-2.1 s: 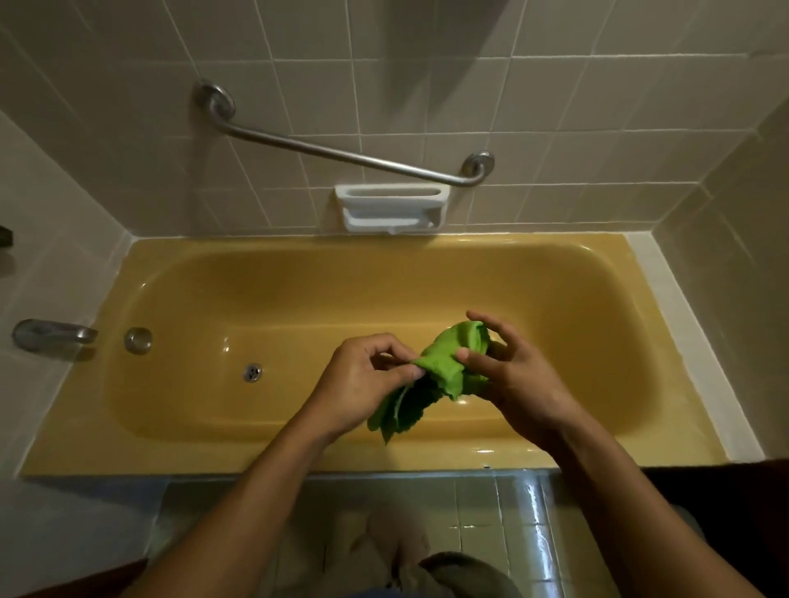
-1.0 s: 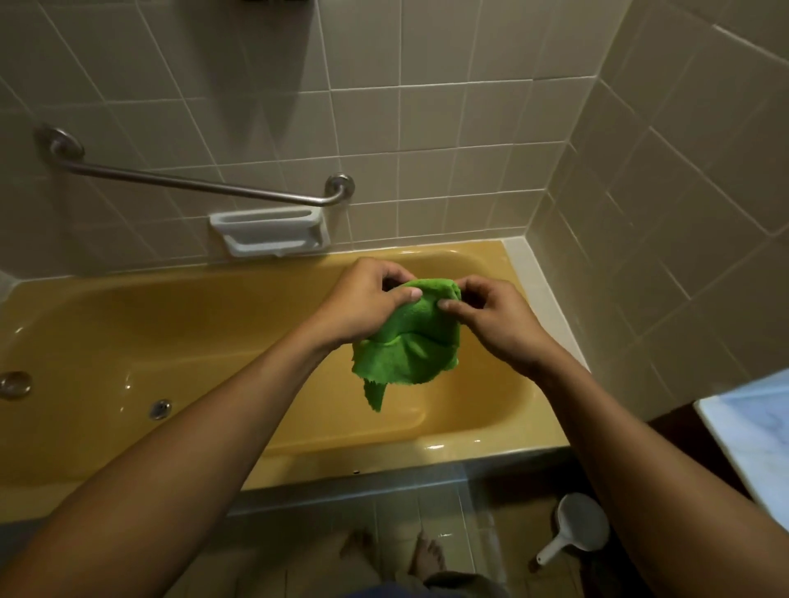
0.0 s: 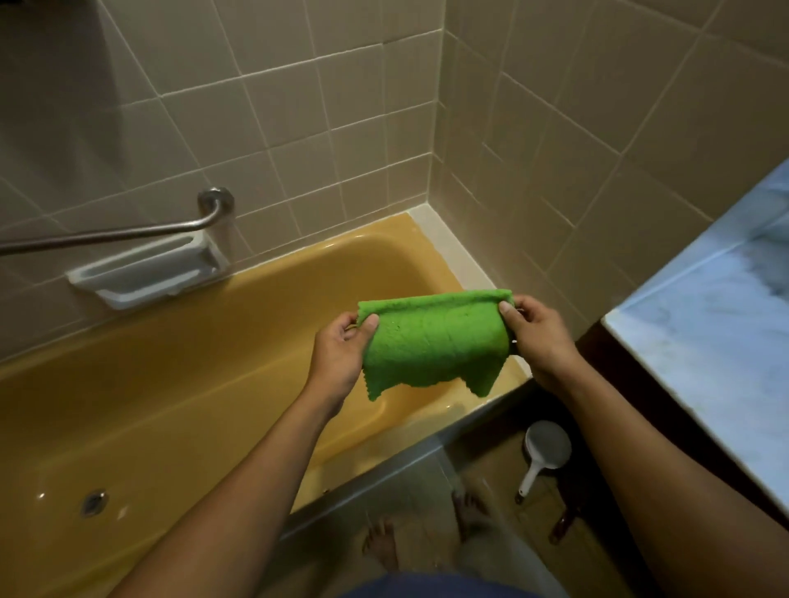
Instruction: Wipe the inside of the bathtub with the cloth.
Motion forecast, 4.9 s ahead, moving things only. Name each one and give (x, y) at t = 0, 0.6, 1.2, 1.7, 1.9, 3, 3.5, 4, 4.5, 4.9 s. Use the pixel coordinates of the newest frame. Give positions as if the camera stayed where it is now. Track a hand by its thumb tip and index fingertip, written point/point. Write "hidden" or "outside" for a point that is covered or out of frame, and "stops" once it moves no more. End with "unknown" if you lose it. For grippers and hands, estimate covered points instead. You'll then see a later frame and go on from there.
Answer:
green cleaning cloth: (436, 339) (503, 370) (494, 353) (481, 356) (476, 356) (501, 375) (516, 373) (502, 369) (498, 365) (498, 362)
left hand: (375, 318)/(379, 320) (455, 367)/(448, 347) (453, 361)/(444, 324) (443, 342)/(433, 320) (432, 352)/(429, 334) (453, 367)/(467, 360) (488, 355)/(490, 351) (479, 347)/(477, 343) (473, 360)/(458, 359) (445, 350)/(454, 336)
right hand: (502, 304)/(494, 310) (547, 367)/(554, 344) (536, 354)/(531, 326) (518, 355)/(518, 308) (518, 346)/(518, 312) (541, 377)/(540, 372) (557, 377)/(563, 380) (539, 380)/(550, 372) (500, 359)/(530, 358) (488, 355)/(506, 337)

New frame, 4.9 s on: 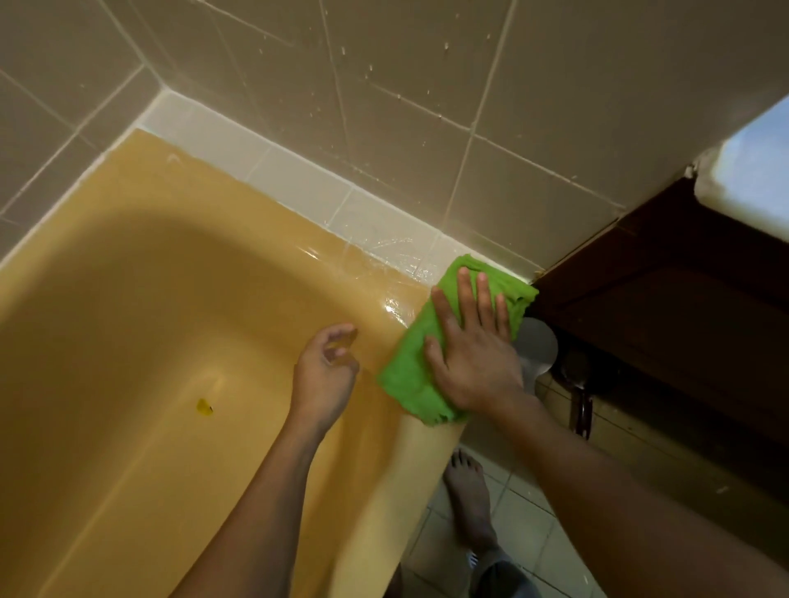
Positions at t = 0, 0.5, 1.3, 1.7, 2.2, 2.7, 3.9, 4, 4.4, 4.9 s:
green cleaning cloth: (451, 339) (463, 342) (464, 360) (410, 303) (444, 310) (472, 344) (365, 276) (392, 293) (356, 242) (368, 255)
left hand: (354, 361)/(355, 329) (329, 272)/(310, 233) (339, 255)/(311, 207) (323, 250)/(311, 203) (333, 231)/(299, 189) (310, 224)/(290, 187) (279, 203)/(275, 168) (268, 196)/(263, 162) (258, 188)/(246, 154) (248, 188)/(244, 154)
right hand: (430, 337)/(442, 284) (422, 336)/(449, 286) (434, 352)/(457, 304) (369, 294)/(387, 246) (407, 289)/(437, 246) (451, 324)/(483, 286) (331, 283)/(320, 245) (359, 295)/(347, 258) (316, 225)/(323, 190) (342, 251)/(360, 229)

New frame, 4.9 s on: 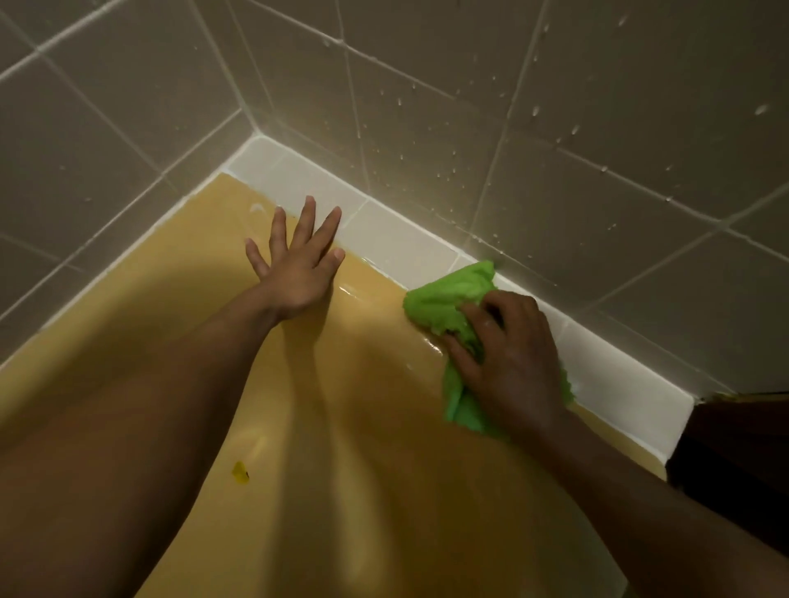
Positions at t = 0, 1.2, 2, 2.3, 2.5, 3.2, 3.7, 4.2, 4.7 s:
green cleaning cloth: (481, 343) (437, 326) (359, 256) (313, 258) (335, 261) (302, 236) (260, 207) (300, 216) (256, 238)
left hand: (339, 247)/(338, 209) (288, 227)/(280, 192) (188, 285)/(187, 232) (188, 297)/(191, 241) (186, 297)/(196, 246) (184, 288)/(196, 246) (180, 287)/(194, 247) (142, 303)/(164, 269) (104, 336)/(132, 303)
right hand: (450, 335)/(470, 307) (418, 324)/(407, 281) (329, 256)/(332, 215) (287, 271)/(275, 237) (309, 266)/(299, 228) (279, 239)/(270, 208) (234, 210)/(226, 181) (275, 210)/(273, 176) (234, 249)/(221, 217)

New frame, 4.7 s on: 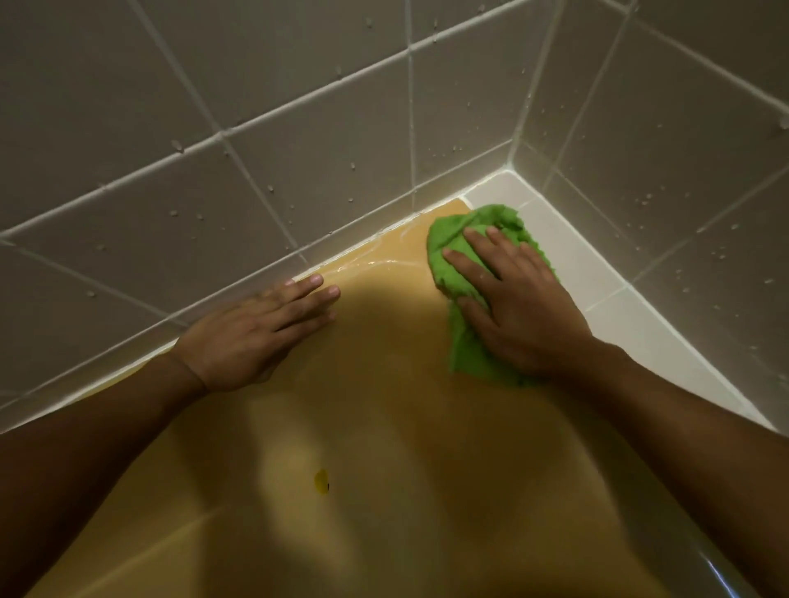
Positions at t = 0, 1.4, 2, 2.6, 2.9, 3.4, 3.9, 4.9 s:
green cleaning cloth: (487, 290) (461, 260) (402, 284) (339, 297) (389, 282) (282, 325) (269, 312) (200, 376)
left hand: (298, 332)/(332, 307) (183, 393)/(224, 367) (165, 401)/(215, 375) (165, 401)/(212, 376) (133, 419)/(176, 392) (99, 436)/(145, 408) (88, 438)/(132, 407) (25, 468)/(76, 432)
right hand: (462, 295)/(452, 251) (433, 247)/(455, 213) (387, 282)/(393, 247) (323, 319)/(320, 277) (373, 275)/(388, 238) (267, 344)/(260, 304) (242, 316)/(274, 278) (181, 386)/(213, 351)

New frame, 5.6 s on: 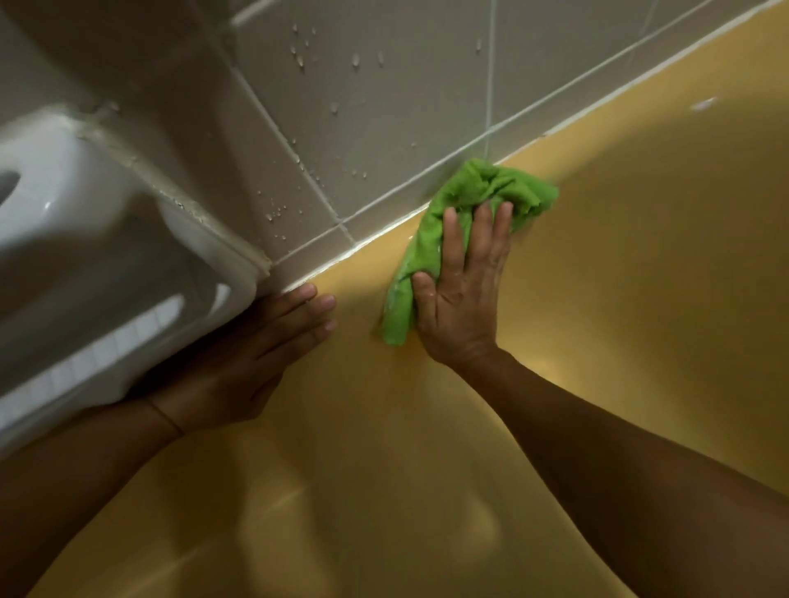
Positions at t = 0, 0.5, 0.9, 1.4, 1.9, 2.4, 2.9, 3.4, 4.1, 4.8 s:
green cleaning cloth: (461, 234) (487, 221) (439, 249) (473, 224) (430, 301) (413, 258) (435, 301) (307, 336) (311, 326) (293, 343)
left hand: (277, 349)/(332, 315) (272, 353)/(328, 325) (252, 377)/(307, 352) (254, 377)/(318, 355) (259, 377)/(325, 354) (240, 388)/(308, 361) (183, 411)/(247, 388) (180, 417)/(241, 381) (149, 438)/(218, 401) (64, 488)/(134, 452)
right hand: (424, 260)/(455, 200) (464, 200)/(521, 172) (401, 255)/(441, 205) (439, 217)/(492, 175) (418, 290)/(472, 266) (357, 270)/(406, 217) (419, 283)/(477, 263) (265, 368)/(276, 318) (270, 339)/(294, 289) (270, 356)/(278, 308)

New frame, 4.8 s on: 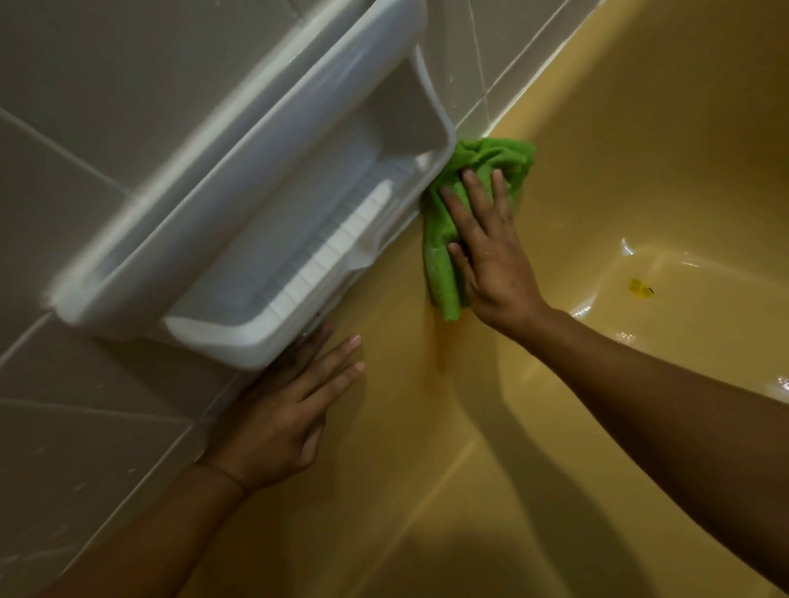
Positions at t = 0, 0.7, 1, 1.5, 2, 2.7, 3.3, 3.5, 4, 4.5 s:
green cleaning cloth: (471, 212) (462, 301) (491, 267) (399, 353) (508, 260) (457, 224) (371, 333) (400, 362) (352, 225) (381, 204)
left hand: (314, 405)/(361, 359) (272, 458)/(319, 408) (275, 457)/(324, 407) (276, 456)/(323, 403) (278, 454)/(328, 405) (257, 476)/(305, 420) (262, 469)/(306, 418) (268, 462)/(312, 415) (173, 380)/(215, 309) (203, 291)/(233, 175)
right hand: (451, 236)/(451, 184) (455, 301)/(486, 256) (488, 244)/(521, 214) (378, 364)/(410, 315) (498, 237)/(533, 205) (434, 227)/(436, 183) (363, 353)/(352, 320) (422, 321)/(410, 292) (314, 275)/(309, 243) (356, 212)/(344, 199)

